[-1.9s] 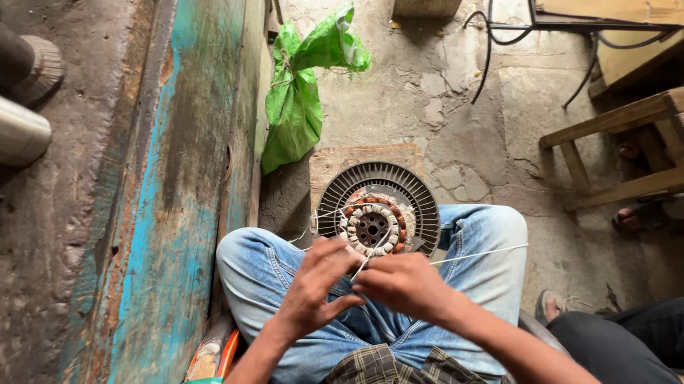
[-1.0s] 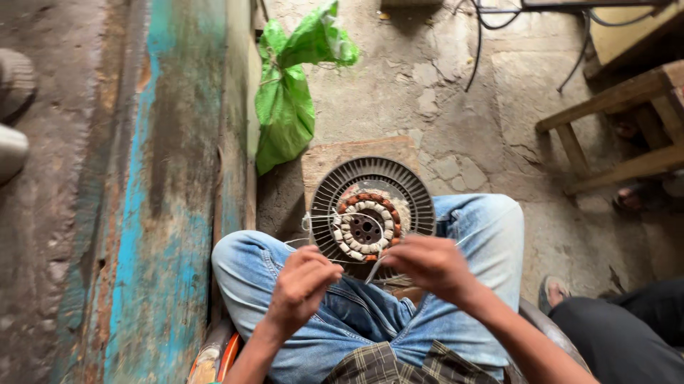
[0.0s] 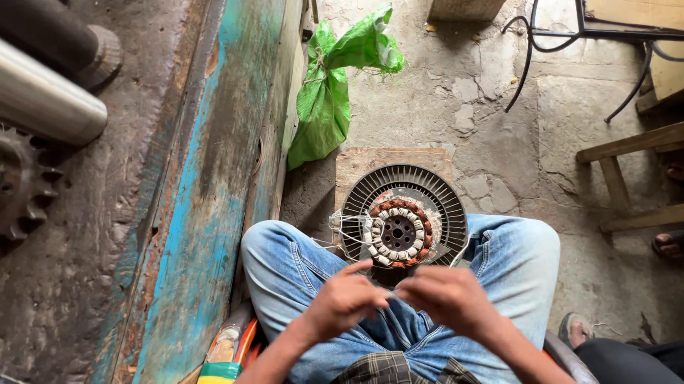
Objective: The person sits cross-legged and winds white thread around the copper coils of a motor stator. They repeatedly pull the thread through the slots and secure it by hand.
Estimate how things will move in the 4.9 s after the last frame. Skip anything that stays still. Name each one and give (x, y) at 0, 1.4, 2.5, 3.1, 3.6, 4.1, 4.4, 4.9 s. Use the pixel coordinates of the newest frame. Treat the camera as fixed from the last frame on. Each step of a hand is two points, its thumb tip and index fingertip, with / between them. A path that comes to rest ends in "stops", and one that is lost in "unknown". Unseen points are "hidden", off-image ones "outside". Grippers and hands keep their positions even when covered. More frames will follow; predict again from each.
white thread: (393, 292) (406, 246) (410, 252) (405, 248) (411, 251) (405, 275) (412, 277) (402, 314)
thin copper wire needle: hidden hidden (388, 284) (388, 285) (392, 294) stops
left hand: (381, 299)/(386, 289) (369, 291)/(366, 269) (373, 282)/(371, 277) (372, 283)/(375, 278) (375, 286)/(381, 283) (373, 301)/(376, 306) (341, 270)/(338, 260) (392, 306)/(386, 299)
right hand: (405, 296)/(405, 288) (418, 294)/(410, 282) (399, 296)/(404, 288) (404, 299)/(410, 291) (409, 305)/(414, 301) (470, 275)/(472, 269) (530, 249)/(535, 252) (406, 300)/(412, 296)

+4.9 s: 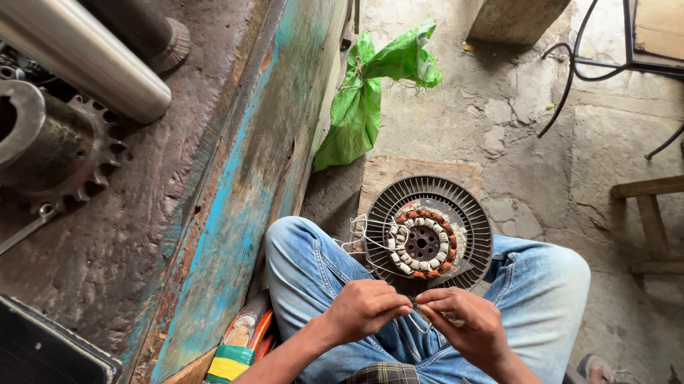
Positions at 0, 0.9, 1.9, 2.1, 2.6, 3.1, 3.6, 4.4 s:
white thread: (419, 323) (433, 326) (431, 325) (430, 324) (417, 274) (412, 276) (415, 271) (419, 278)
thin copper wire needle: (415, 305) hidden hidden hidden (434, 273) (431, 272) (420, 268) (419, 275)
left hand: (410, 314)/(404, 306) (403, 308)/(389, 310) (402, 305)/(390, 307) (403, 306)/(394, 306) (394, 282)/(391, 278) (396, 288)/(392, 284) (406, 293)/(418, 276) (414, 292)/(417, 285)
right hand: (424, 310)/(431, 307) (423, 309)/(435, 309) (422, 311)/(431, 310) (424, 311)/(433, 309) (448, 278)/(455, 279) (442, 276)/(448, 278) (430, 267)/(432, 263) (423, 279)/(429, 261)

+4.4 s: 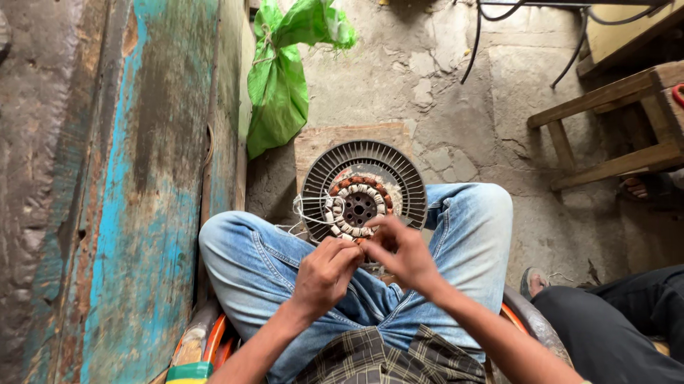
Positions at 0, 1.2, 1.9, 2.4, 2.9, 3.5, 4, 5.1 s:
white thread: (361, 245) (445, 255) (376, 259) (390, 259) (388, 250) (382, 243) (485, 220) (372, 243)
left hand: (358, 260)/(360, 252) (340, 242)/(346, 256) (376, 281)/(379, 273) (371, 266)/(369, 248) (325, 234)/(330, 231) (335, 240)/(339, 239) stops
right hand: (365, 245)/(368, 226) (563, 190)/(584, 180) (387, 268)/(389, 260) (409, 277)/(410, 271) (457, 264)/(458, 260) (394, 254)/(402, 237) unknown

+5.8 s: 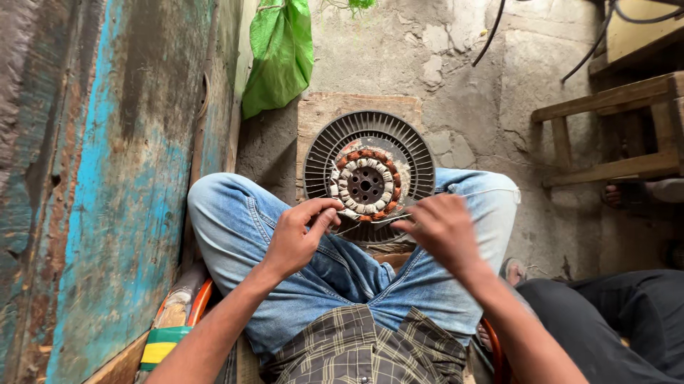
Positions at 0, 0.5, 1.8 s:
white thread: (390, 219) (363, 235) (378, 283)
right hand: (407, 225)/(418, 211) (378, 260)/(369, 254) (429, 358)/(426, 355)

